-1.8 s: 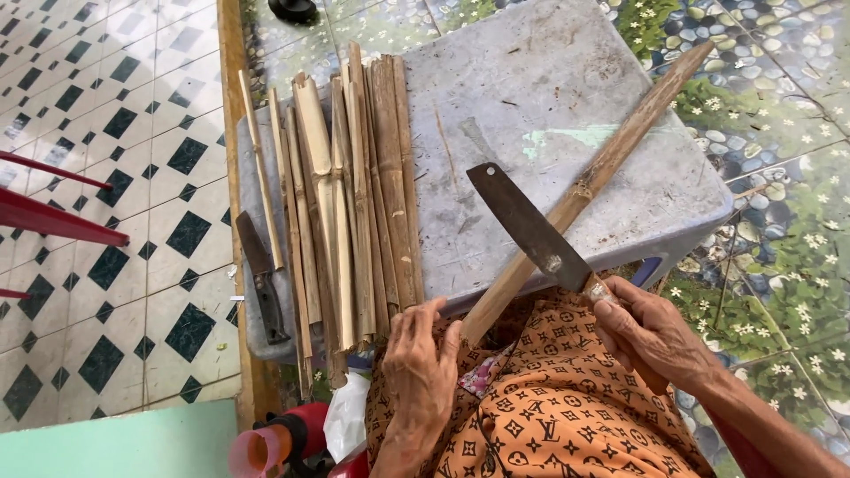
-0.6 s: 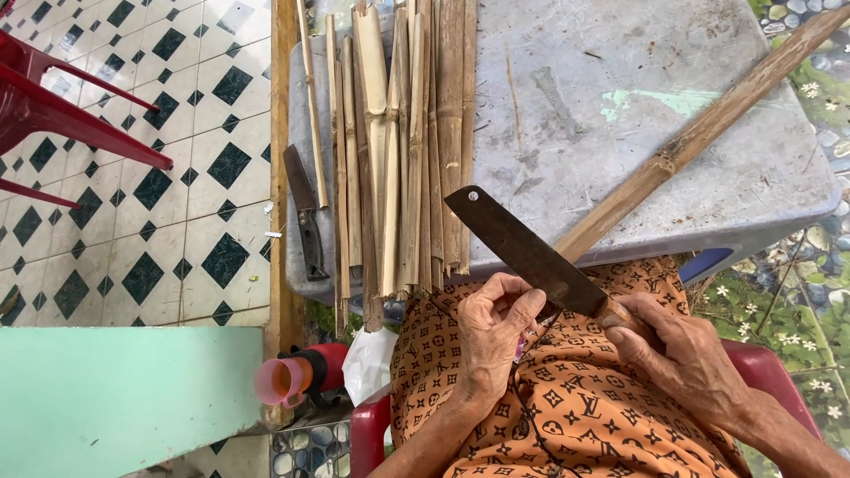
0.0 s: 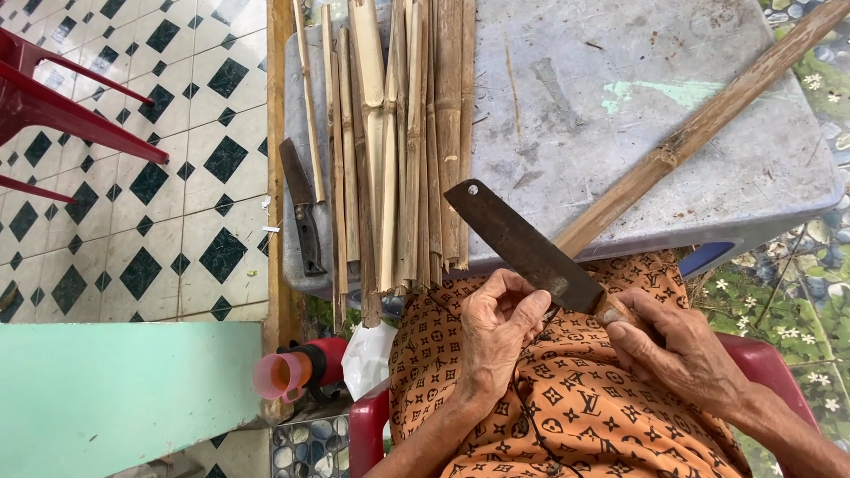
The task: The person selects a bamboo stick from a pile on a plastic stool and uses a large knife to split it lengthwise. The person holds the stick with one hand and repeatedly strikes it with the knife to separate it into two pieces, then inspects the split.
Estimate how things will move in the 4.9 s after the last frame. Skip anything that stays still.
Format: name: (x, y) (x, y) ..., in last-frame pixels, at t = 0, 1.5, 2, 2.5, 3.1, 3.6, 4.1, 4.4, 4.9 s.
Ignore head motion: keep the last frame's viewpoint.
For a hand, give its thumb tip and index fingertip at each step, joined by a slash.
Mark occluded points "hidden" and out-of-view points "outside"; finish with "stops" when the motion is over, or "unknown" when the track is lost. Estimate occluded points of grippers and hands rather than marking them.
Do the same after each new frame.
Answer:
large cleaver knife with wooden handle: (555, 272) (548, 278) (542, 282) (643, 219) (666, 214) outside outside outside outside
long split bamboo stick: (668, 155) (668, 155) (668, 155) (676, 154) (674, 182) (611, 237) stops
left hand: (548, 295)/(538, 301) (523, 286)/(516, 291) (495, 275)/(487, 277) (557, 300)/(544, 271) (530, 300)/(532, 272) (492, 342)/(505, 300) (489, 335)/(493, 300) (483, 334)/(490, 301) (488, 334)/(492, 294)
right hand: (614, 325)/(607, 331) (609, 328)/(607, 344) (607, 331)/(598, 330) (678, 281)/(654, 280) (716, 272)/(690, 262) outside outside outside outside

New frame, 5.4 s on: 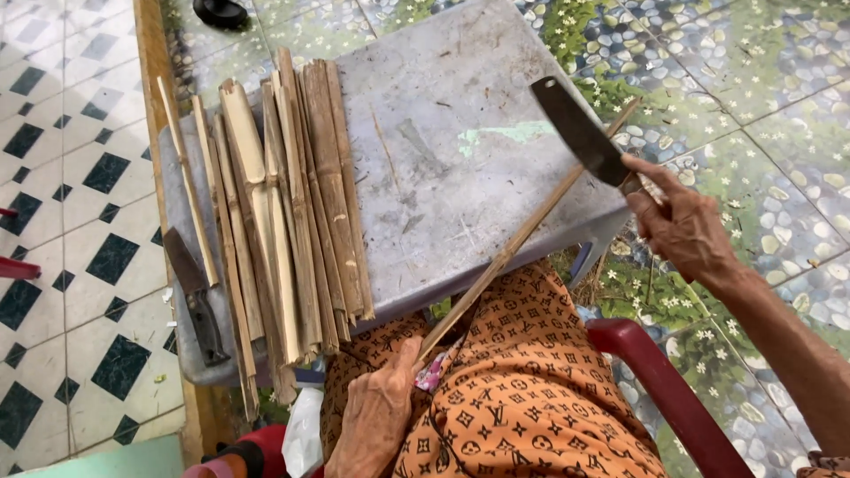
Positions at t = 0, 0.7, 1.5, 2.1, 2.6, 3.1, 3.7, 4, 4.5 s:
large cleaver knife with wooden handle: (604, 162) (628, 155) (544, 235) (604, 194) (637, 148) (586, 193) (544, 223) (592, 187) (542, 225)
left hand: (416, 370)/(415, 335) (412, 366)/(419, 340) (419, 365)/(424, 348) (434, 361)/(413, 321) (422, 370)/(405, 329) stops
right hand: (640, 197)/(635, 159) (649, 202)/(649, 158) (588, 276)/(575, 236) (635, 228)/(631, 186) (659, 181)/(661, 143) (622, 233)/(616, 194) (594, 263)/(584, 222) (621, 231)/(618, 191) (586, 268)/(573, 228)

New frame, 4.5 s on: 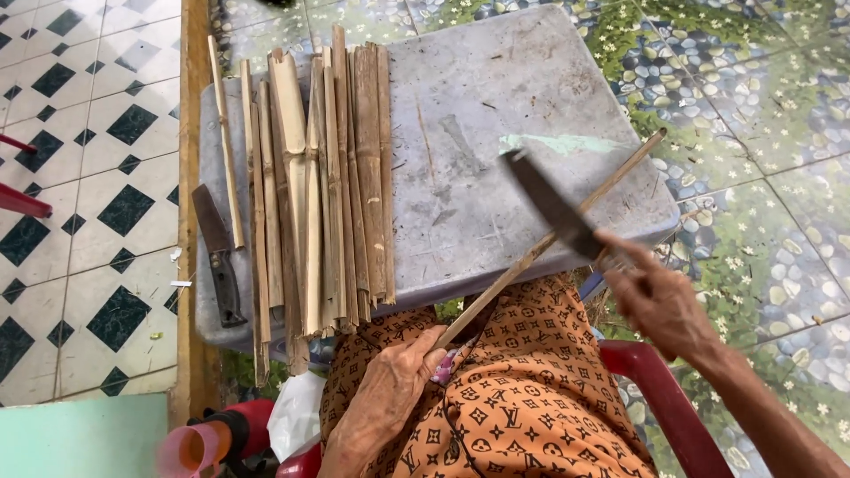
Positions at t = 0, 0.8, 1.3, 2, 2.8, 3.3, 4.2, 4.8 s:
large cleaver knife with wooden handle: (575, 232) (586, 229) (578, 239) (556, 243) (564, 227) (567, 241) (674, 261) (672, 277)
left hand: (440, 353)/(441, 323) (452, 354)/(434, 310) (451, 351)/(435, 311) (453, 350)/(437, 310) (456, 347)/(438, 311) (458, 349)/(439, 309) (449, 342)/(435, 309) (448, 341)/(434, 307)
right hand: (614, 280)/(606, 240) (626, 271)/(623, 231) (613, 280)/(608, 239) (600, 286)/(594, 245) (607, 270)/(600, 230) (606, 283)/(601, 242) (720, 298)/(702, 252) (727, 328)/(706, 281)

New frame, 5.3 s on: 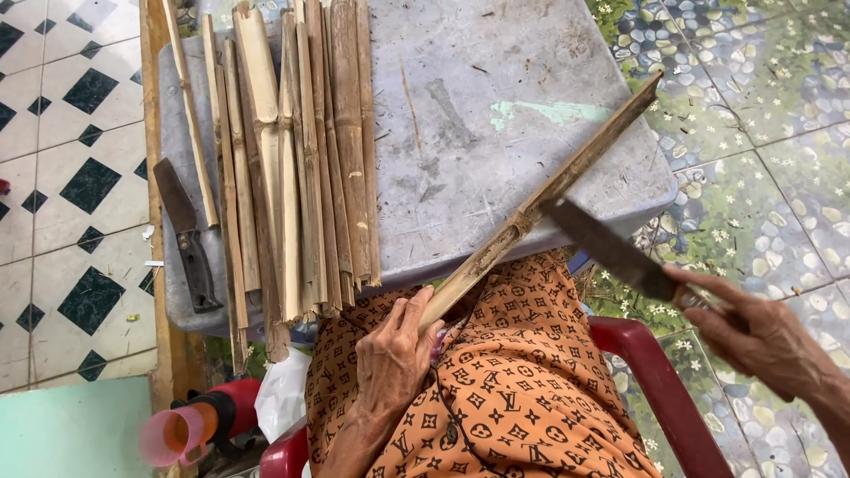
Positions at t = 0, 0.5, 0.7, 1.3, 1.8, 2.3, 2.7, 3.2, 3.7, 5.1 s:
large cleaver knife with wooden handle: (639, 272) (632, 280) (640, 260) (625, 267) (670, 245) (576, 278) (660, 219) (566, 250) (542, 225) (495, 232)
long split bamboo stick: (519, 223) (520, 219) (518, 220) (515, 219) (498, 204) (487, 192) (508, 208) (505, 210) (514, 206) (497, 211)
left hand: (438, 319)/(423, 285) (439, 319)/(423, 285) (439, 319)/(424, 285) (439, 320)/(424, 285) (416, 307)/(409, 281) (411, 310)/(396, 285) (435, 321)/(416, 289) (438, 319)/(421, 291) (440, 324)/(424, 294) (443, 321)/(424, 297)
right hand: (699, 317)/(678, 267) (687, 325)/(664, 279) (690, 315)/(674, 269) (684, 315)/(669, 270) (714, 295)/(702, 241) (642, 318)/(621, 275) (698, 276)/(694, 223) (620, 285)/(600, 249) (581, 272)/(575, 227) (532, 269)/(520, 252)

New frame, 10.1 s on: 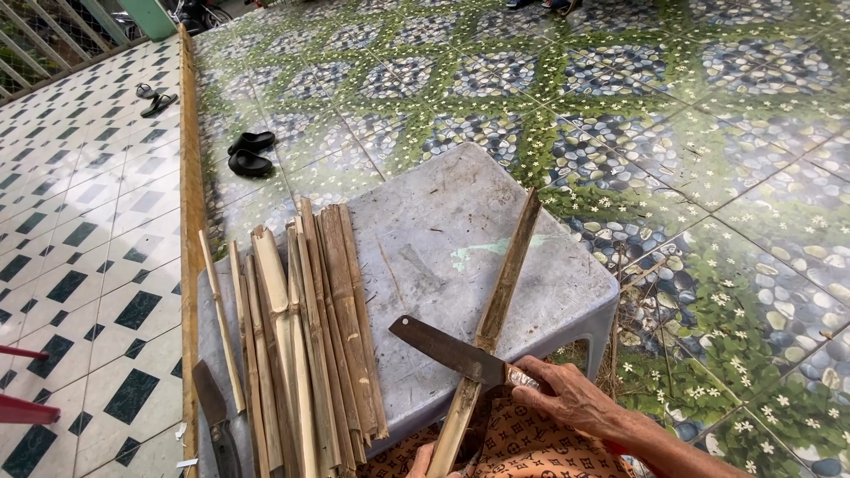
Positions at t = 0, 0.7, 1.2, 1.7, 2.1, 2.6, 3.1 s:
large cleaver knife with wooden handle: (475, 365) (492, 334) (499, 333) (545, 307) (560, 334) (578, 275) (616, 261)
long split bamboo stick: hidden (425, 241) (360, 245) (398, 267) (381, 354) (382, 439) (442, 455)
right hand: (514, 388)/(507, 368) (498, 391)/(486, 378) (502, 402)/(495, 387) (567, 390)/(549, 382) (604, 407)/(591, 410) (601, 331)/(569, 339) (631, 291)/(615, 280)

